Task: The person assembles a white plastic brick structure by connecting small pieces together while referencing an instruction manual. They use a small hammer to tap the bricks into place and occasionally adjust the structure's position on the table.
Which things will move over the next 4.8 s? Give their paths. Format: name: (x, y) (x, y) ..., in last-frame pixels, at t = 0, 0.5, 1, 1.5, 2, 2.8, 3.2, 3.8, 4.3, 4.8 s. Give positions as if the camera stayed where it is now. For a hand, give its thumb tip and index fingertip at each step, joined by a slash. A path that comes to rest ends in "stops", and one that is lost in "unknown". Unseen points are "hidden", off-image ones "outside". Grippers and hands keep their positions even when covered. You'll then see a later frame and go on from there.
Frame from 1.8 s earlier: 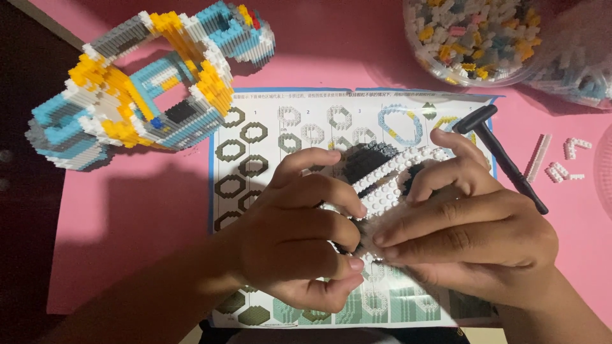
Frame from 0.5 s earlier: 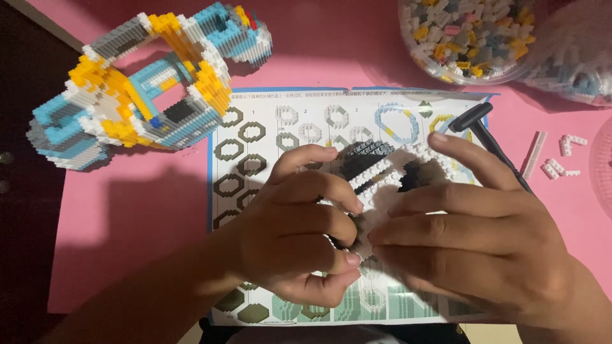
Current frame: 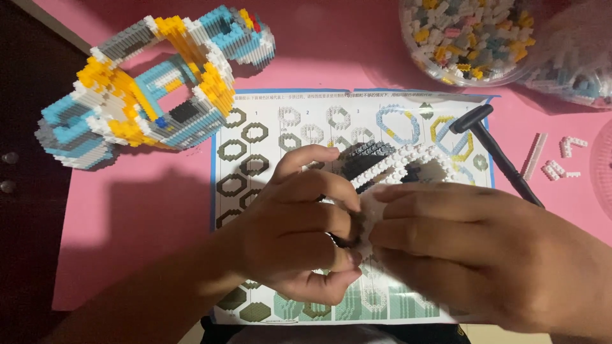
white brick structure with two openings: (378, 195) (375, 193) (390, 200) (385, 205) (384, 208) (386, 210) (385, 210) (385, 211) (384, 210) (387, 205)
small black hammer: (494, 151) (494, 151) (492, 150) (514, 156) (497, 184) (453, 255) (457, 254) (466, 261) (504, 268) outside
left hand: (359, 256)/(339, 262) (356, 255)/(338, 262) (354, 258)/(376, 248) (367, 263)/(364, 234) (376, 246)/(356, 242) (374, 253)/(347, 248) (377, 253)/(344, 246) (381, 252)/(340, 246) (379, 251)/(339, 247) (381, 248)/(352, 242)
right hand: (394, 274)/(376, 252) (398, 279)/(376, 259) (531, 185)/(544, 166) (539, 193)/(556, 189) (598, 266)/(594, 237) (531, 269)/(479, 228) (526, 264)/(481, 225) (552, 267)/(500, 232) (572, 259)/(543, 231) outside/(584, 233)

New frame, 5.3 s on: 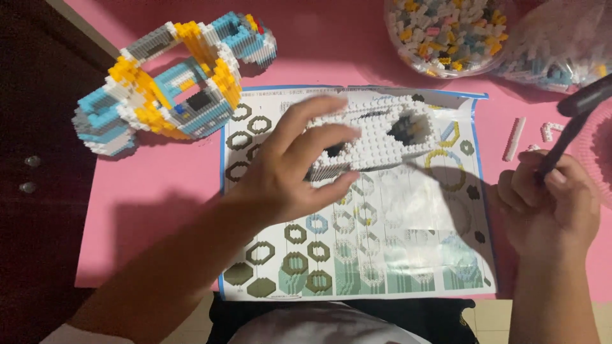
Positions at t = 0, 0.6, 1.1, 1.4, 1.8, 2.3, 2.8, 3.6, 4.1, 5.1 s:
white brick structure with two openings: (371, 139) (350, 155) (359, 145) (352, 147) (353, 143) (352, 149) (352, 155) (356, 156) (354, 157) (342, 151)
small black hammer: (571, 132) (540, 131) (538, 131) (502, 130) (506, 129) (500, 129) (482, 112) stops
long white brick strip: (514, 139) (514, 139) (514, 139) (514, 139) (514, 139) (514, 139) (514, 139) hidden hidden (441, 135)
left hand: (360, 171)/(351, 135) (333, 139)/(332, 120) (334, 159)/(337, 145) (326, 163)/(327, 147) (343, 182)/(322, 159) (343, 187)/(325, 170) (343, 185)/(327, 167) (352, 189)/(338, 166) (348, 193)/(335, 160) (329, 164)/(322, 149)
right hand: (549, 178)/(521, 160) (531, 170)/(508, 157) (532, 170)/(510, 157) (520, 165)/(516, 154) (526, 161)/(522, 161) (514, 161)/(518, 158) (583, 145)/(582, 136) (552, 122)/(559, 130) (566, 124)/(567, 134) (457, 147)/(446, 123)

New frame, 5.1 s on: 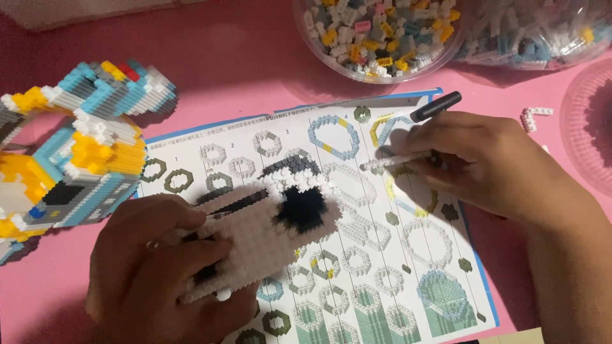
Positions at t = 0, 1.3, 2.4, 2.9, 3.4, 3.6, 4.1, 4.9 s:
white brick structure with two openings: (253, 234) (241, 250) (241, 245) (249, 241) (243, 243) (242, 244) (241, 244) (234, 249)
long white brick strip: (394, 161) (248, 300) (242, 295) (252, 287) (248, 285) (246, 287) (244, 288) (242, 294)
left hand: (241, 254)/(218, 248) (252, 280)/(211, 293) (250, 274)/(208, 291) (249, 265)/(216, 287) (250, 273)/(213, 288) (254, 275)/(211, 288) (254, 280)/(212, 288) (239, 266)/(225, 284)
right hand: (417, 170)/(397, 146) (289, 283)/(283, 267) (281, 280)/(255, 268) (284, 283)/(264, 260) (286, 277)/(270, 265) (286, 276)/(270, 267) (282, 277)/(270, 270) (283, 283)/(269, 266)

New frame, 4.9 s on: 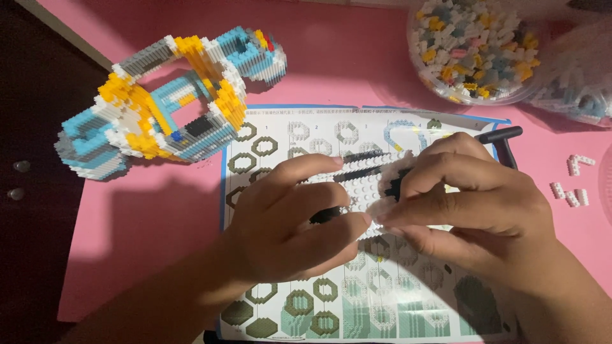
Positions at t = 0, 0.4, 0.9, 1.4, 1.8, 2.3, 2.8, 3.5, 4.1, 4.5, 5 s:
white brick structure with two openings: (363, 194) (365, 193) (365, 197) (362, 196) (348, 189) (334, 187) (334, 187) (360, 210) (374, 220) stops
long white brick strip: (377, 226) (378, 227) (404, 217) (408, 217) (389, 213) (367, 211) (366, 211) (397, 236) (377, 250) (376, 248) (383, 248)
left hand: (358, 211)/(357, 218) (363, 216)/(359, 224) (362, 214)/(347, 225) (360, 236)/(364, 220) (348, 240)/(347, 214) (337, 225)/(323, 209) (336, 226)/(326, 211) (357, 263)/(365, 233) (361, 255)/(350, 255) (361, 251)/(342, 258) (366, 260)/(360, 244)
right hand: (399, 229)/(383, 217) (391, 227)/(381, 213) (476, 240)/(472, 182) (448, 225)/(443, 179) (576, 119)/(550, 106) (544, 96)/(524, 102) (540, 89)/(525, 98) (533, 119)/(525, 104) (404, 268)/(385, 246) (413, 268)/(391, 247) (409, 271)/(388, 253)

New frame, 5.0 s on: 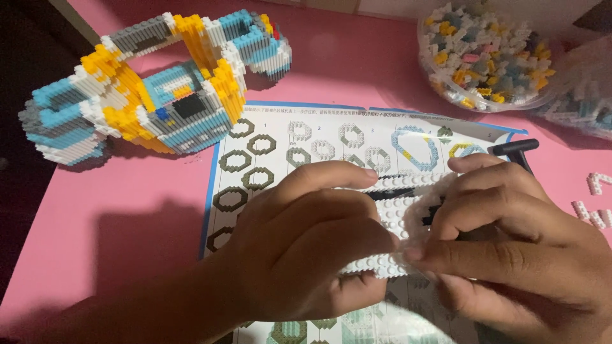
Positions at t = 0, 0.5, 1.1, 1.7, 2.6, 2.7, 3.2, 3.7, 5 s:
white brick structure with two openings: (394, 220) (387, 224) (396, 219) (394, 225) (395, 223) (395, 223) (395, 223) (353, 196) (330, 169)
long white brick strip: (406, 247) (403, 246) (463, 255) (463, 259) (465, 230) outside (410, 336) (513, 184) (467, 186)
left hand: (388, 259)/(382, 236) (374, 281)/(375, 222) (389, 268)/(400, 253) (398, 326)/(387, 231) (242, 229)/(279, 200) (238, 231)/(230, 250) outside/(339, 280) (336, 222)/(337, 199) (319, 193)/(313, 155)
right hand: (438, 281)/(410, 257) (448, 277)/(407, 250) (494, 286)/(482, 219) (472, 257)/(480, 236) (521, 254)/(506, 220) (499, 332)/(493, 302) (442, 331)/(443, 324) (542, 202)/(522, 197) (489, 187)/(478, 176)

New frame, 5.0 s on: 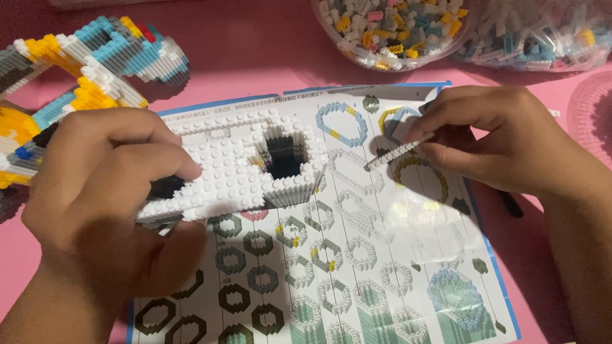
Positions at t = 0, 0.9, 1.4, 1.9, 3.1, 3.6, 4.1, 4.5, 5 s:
white brick structure with two openings: (225, 170) (226, 170) (228, 172) (258, 191) (236, 202) (245, 193) (255, 195) (255, 195) (280, 201)
long white brick strip: (397, 153) (386, 151) (376, 147) hidden (411, 103) (425, 150) (398, 221) (398, 220) (353, 193)
left hand: (198, 203)/(195, 161) (188, 196)/(194, 160) (187, 199)/(197, 162) (217, 239)/(217, 195) outside/(214, 227) outside/(244, 222) outside/(357, 238) outside/(293, 239) (265, 242)/(277, 188)
right hand: (418, 149)/(405, 140) (409, 150)/(400, 140) (401, 143)/(391, 132) (396, 143)/(384, 127) (429, 112)/(430, 99) (453, 165)/(453, 148) (417, 231)/(420, 207) (434, 227)/(433, 203) (378, 198)/(371, 171)

